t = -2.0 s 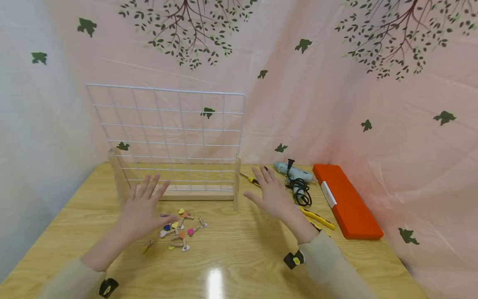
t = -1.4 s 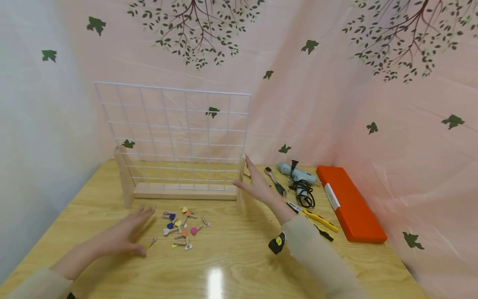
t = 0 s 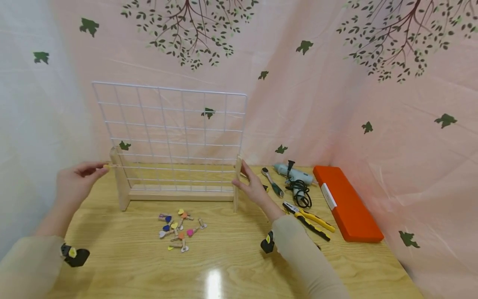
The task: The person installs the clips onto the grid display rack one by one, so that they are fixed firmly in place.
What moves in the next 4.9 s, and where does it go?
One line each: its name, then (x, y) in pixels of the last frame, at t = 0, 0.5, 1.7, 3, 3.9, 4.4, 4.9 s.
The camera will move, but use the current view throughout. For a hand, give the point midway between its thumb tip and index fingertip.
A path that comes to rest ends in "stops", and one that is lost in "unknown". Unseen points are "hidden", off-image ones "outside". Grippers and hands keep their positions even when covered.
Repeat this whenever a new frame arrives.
yellow heart clip: (110, 166) (99, 144) (107, 143) stops
navy heart clip: (168, 219) (168, 219) (168, 219) (154, 190) (105, 130) stops
left hand: (109, 167) (98, 143) (123, 162) (153, 188) (96, 125) (116, 139) (160, 201)

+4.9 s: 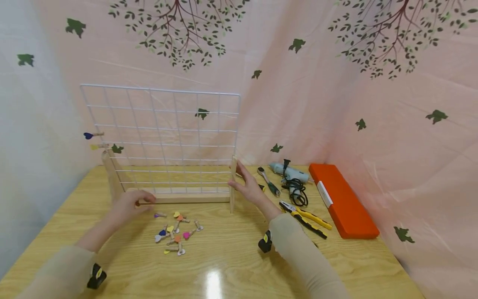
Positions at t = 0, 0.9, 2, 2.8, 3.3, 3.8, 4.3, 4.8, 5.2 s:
purple heart clip: (159, 215) (157, 205) (76, 120) (85, 120) stops
pale blue heart clip: (160, 238) (160, 238) (160, 238) (160, 238) (160, 238) (161, 239) (159, 221) (103, 141) (67, 108)
left hand: (155, 205) (156, 208) (68, 115) (94, 131) (156, 204) (162, 239) (158, 221) (102, 138) (57, 102)

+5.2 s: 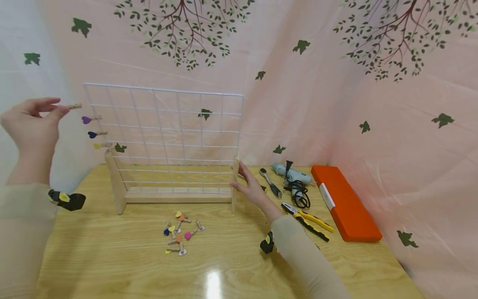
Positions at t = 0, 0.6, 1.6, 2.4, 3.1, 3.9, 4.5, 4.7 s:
pale blue heart clip: (72, 107) (85, 100) stops
navy heart clip: (167, 233) (167, 233) (167, 233) (166, 231) (151, 179) (95, 78) stops
left hand: (62, 101) (76, 91) (158, 176) (171, 229) (151, 179) (92, 65) (97, 68) (117, 92)

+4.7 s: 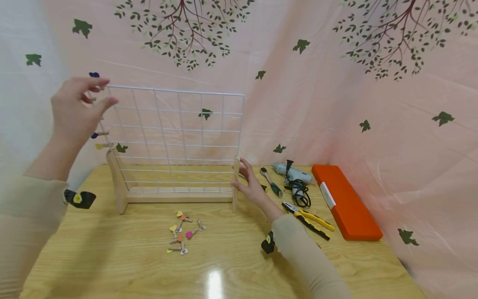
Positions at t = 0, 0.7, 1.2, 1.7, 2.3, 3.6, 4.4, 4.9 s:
yellow heart clip: (173, 229) (173, 229) (175, 231) (164, 192) (122, 96) (119, 81) stops
left hand: (118, 93) (175, 219) (175, 231) (167, 187) (120, 88) (140, 112) (175, 245) (176, 249)

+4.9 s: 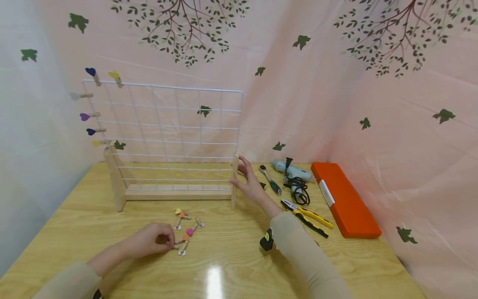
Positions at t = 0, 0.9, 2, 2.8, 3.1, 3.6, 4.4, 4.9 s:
yellow heart clip: (174, 246) (155, 145) (141, 82) stops
yellow heart clip: (178, 211) (178, 211) (178, 211) (178, 211) (178, 211) (179, 212) (172, 175) (159, 96)
left hand: (173, 246) (154, 139) (140, 73) (174, 166) (180, 201) (183, 214) (174, 172) (155, 88)

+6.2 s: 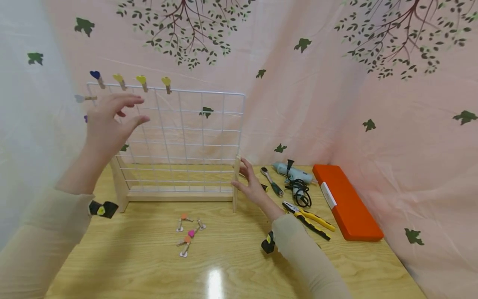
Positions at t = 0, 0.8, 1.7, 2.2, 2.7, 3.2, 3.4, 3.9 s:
white heart clip: (202, 225) (202, 225) (202, 225) (202, 225) (202, 225) (202, 222) (203, 221) (196, 183)
left hand: (147, 107) (113, 166) (121, 169) (120, 176) (120, 181) stops
right hand: (238, 170) (234, 168) (231, 166) (219, 183) (201, 229) (201, 223) (201, 220) (198, 184)

